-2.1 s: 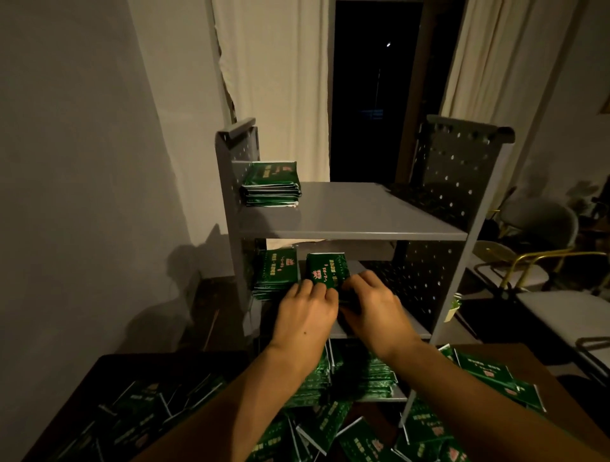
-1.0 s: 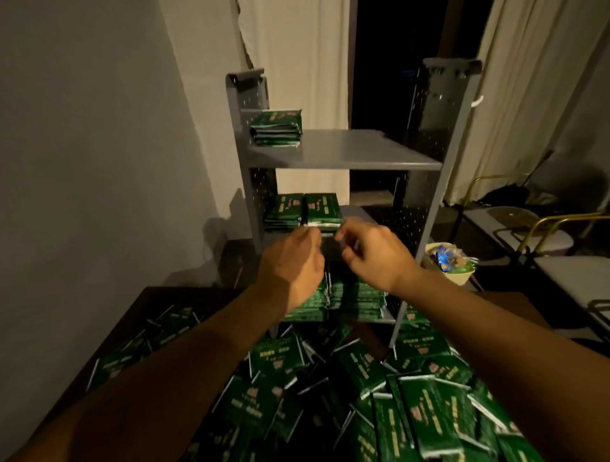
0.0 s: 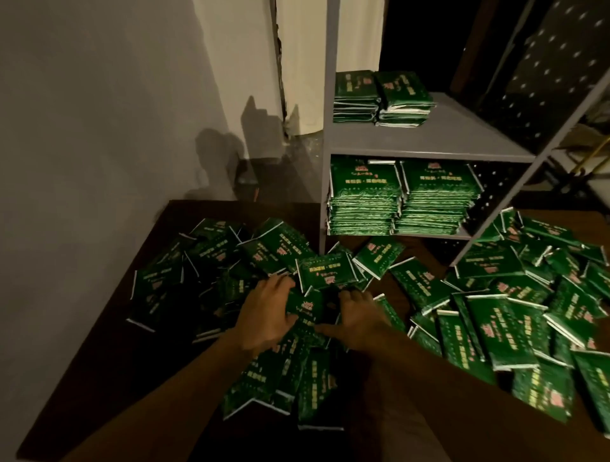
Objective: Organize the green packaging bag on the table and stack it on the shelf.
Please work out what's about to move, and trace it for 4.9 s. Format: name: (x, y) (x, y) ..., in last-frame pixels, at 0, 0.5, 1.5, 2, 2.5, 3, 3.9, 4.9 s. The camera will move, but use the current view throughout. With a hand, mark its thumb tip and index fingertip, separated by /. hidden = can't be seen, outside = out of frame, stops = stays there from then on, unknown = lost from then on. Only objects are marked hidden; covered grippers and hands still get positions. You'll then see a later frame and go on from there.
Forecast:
stack of green packets: (307, 310) (319, 290) (329, 300) (361, 306) (360, 311) (359, 317) (430, 242) (473, 136)
left hand: (296, 314)/(294, 284) (318, 301)/(313, 280) (307, 287)/(305, 281) (333, 295)/(343, 288) (352, 322)/(346, 302) (346, 328)/(350, 305) (408, 266)/(416, 232) (441, 205)/(465, 186)
right hand: (315, 326)/(341, 293) (330, 310)/(326, 295) (358, 309)/(351, 301) (381, 315)/(389, 295) (362, 335)/(388, 280) (372, 330)/(377, 292) (468, 285)/(475, 269) (474, 174)/(497, 131)

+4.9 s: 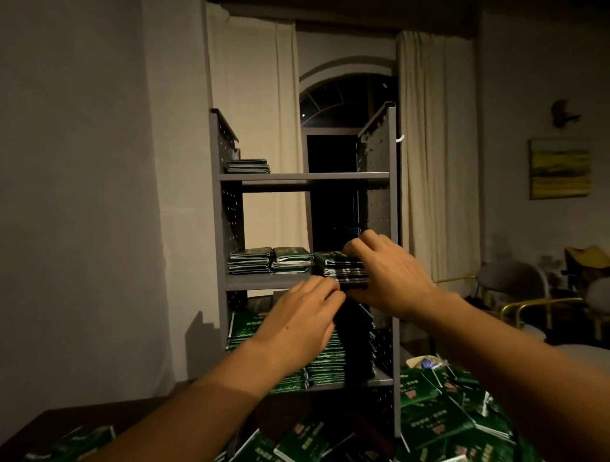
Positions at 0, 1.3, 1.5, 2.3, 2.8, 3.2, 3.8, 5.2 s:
stack of green packets: (340, 268) (332, 257) (334, 262) stops
left hand: (330, 323)/(342, 300) (349, 295)/(333, 277) (342, 305)/(331, 283) outside outside outside/(298, 461) outside outside
right hand: (343, 288)/(345, 254) (342, 262)/(343, 271) (346, 279)/(343, 283) outside outside outside outside/(385, 448) outside

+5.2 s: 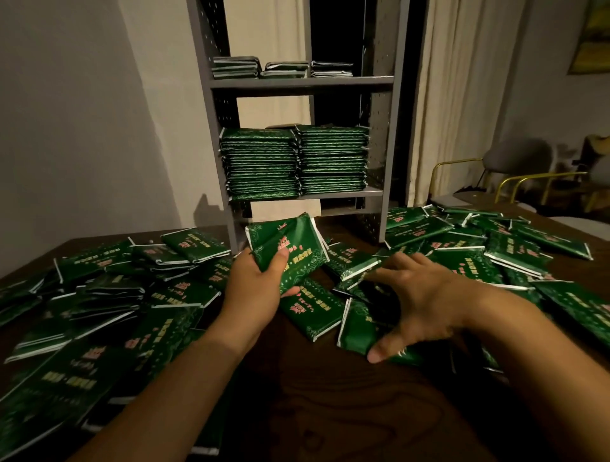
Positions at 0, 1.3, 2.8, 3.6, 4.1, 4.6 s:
stack of green packets: (288, 250) (306, 269) (328, 254) (314, 274) (309, 209) (292, 81)
left hand: (282, 246)/(285, 239) (295, 249)/(292, 243) (322, 236)/(304, 243) (295, 289)/(293, 254) (276, 232)/(278, 193) (246, 90)/(259, 75)
right hand: (370, 361)/(358, 272) (370, 238)/(359, 236) (356, 254)/(351, 239) (334, 285)/(327, 254) (342, 218)/(337, 195) (332, 96)/(322, 64)

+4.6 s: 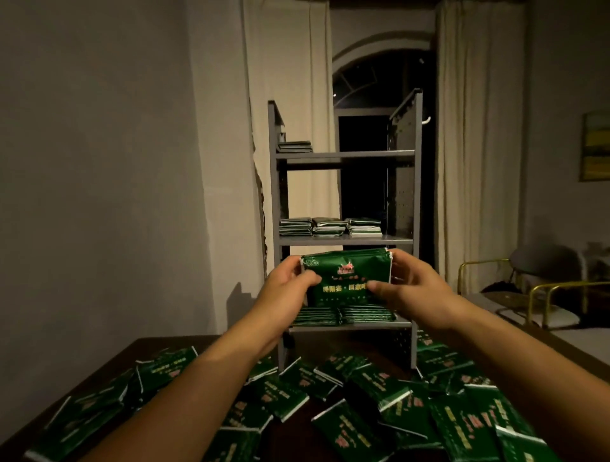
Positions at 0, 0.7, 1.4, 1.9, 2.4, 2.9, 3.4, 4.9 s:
stack of green packets: (346, 277) (334, 217) (302, 210) (303, 210) (296, 209) (296, 209) (295, 209) (296, 216)
left hand: (315, 277)/(323, 268) (302, 225)/(303, 222) (316, 235)/(314, 240) (313, 228)/(309, 227) (313, 228)/(306, 223) (312, 225)/(302, 213) (320, 226)/(312, 213) (352, 403)/(356, 398)
right hand: (372, 286)/(364, 264) (356, 223)/(356, 211) (311, 218)/(306, 200) (309, 216)/(305, 202) (312, 218)/(313, 198) (305, 215)/(303, 207) (329, 208)/(319, 207) (376, 423)/(372, 370)

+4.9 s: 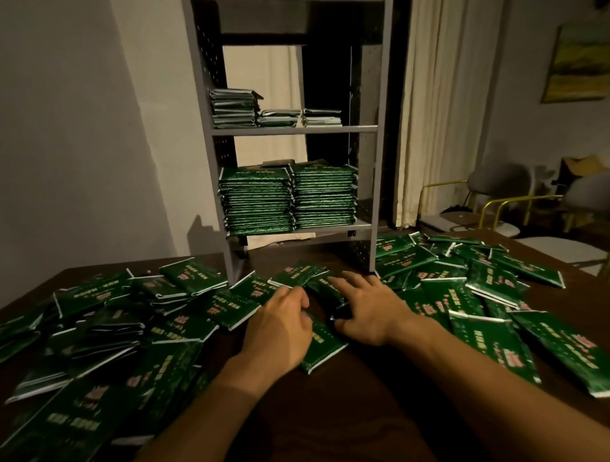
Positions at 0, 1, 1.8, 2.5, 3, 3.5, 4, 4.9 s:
stack of green packets: (322, 289) (285, 302) (304, 295) (221, 272) (211, 269) (277, 278) (273, 285) (303, 312)
left hand: (305, 305)/(310, 300) (285, 293)/(291, 292) (266, 276)/(283, 274) (209, 268)/(201, 260) (202, 269)/(193, 264) (245, 273)/(248, 263) (254, 298)/(248, 273) (289, 333)/(286, 291)
right hand: (331, 321)/(328, 274) (325, 315)/(295, 291) (324, 278)/(323, 264) (257, 305)/(277, 270) (293, 289)/(279, 277) (330, 283)/(320, 270) (339, 290)/(327, 275) (319, 322)/(318, 274)

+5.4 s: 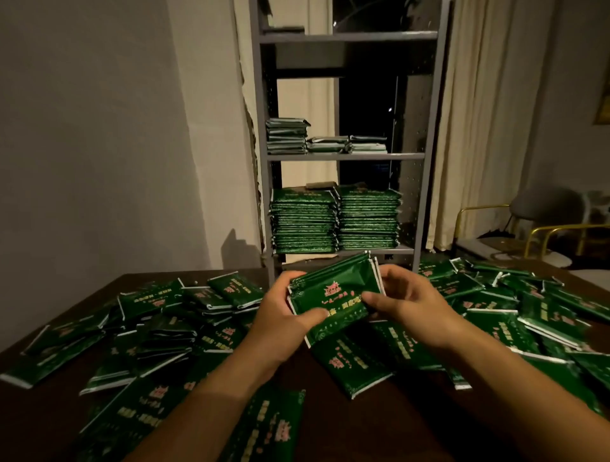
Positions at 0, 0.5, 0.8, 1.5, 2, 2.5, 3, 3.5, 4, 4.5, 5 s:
stack of green packets: (335, 297) (354, 232) (373, 170) (369, 88) (333, 108) (327, 119) (326, 120) stops
left hand: (325, 313)/(317, 278) (341, 256)/(333, 230) (349, 197)/(354, 159) (334, 147)/(335, 132) (324, 142)/(321, 134) (331, 135)/(328, 143) (327, 136)/(320, 143) (309, 147)/(317, 157) (333, 189)/(347, 192) (400, 310)/(407, 312) (442, 358)/(443, 341)
right hand: (365, 297)/(361, 282) (388, 237)/(379, 205) (399, 175)/(386, 129) (385, 110)/(386, 73) (355, 120)/(344, 94) (339, 128)/(333, 113) (328, 137)/(329, 113) (355, 138)/(350, 133) (392, 179)/(380, 186) (492, 332)/(468, 319) (496, 358)/(526, 341)

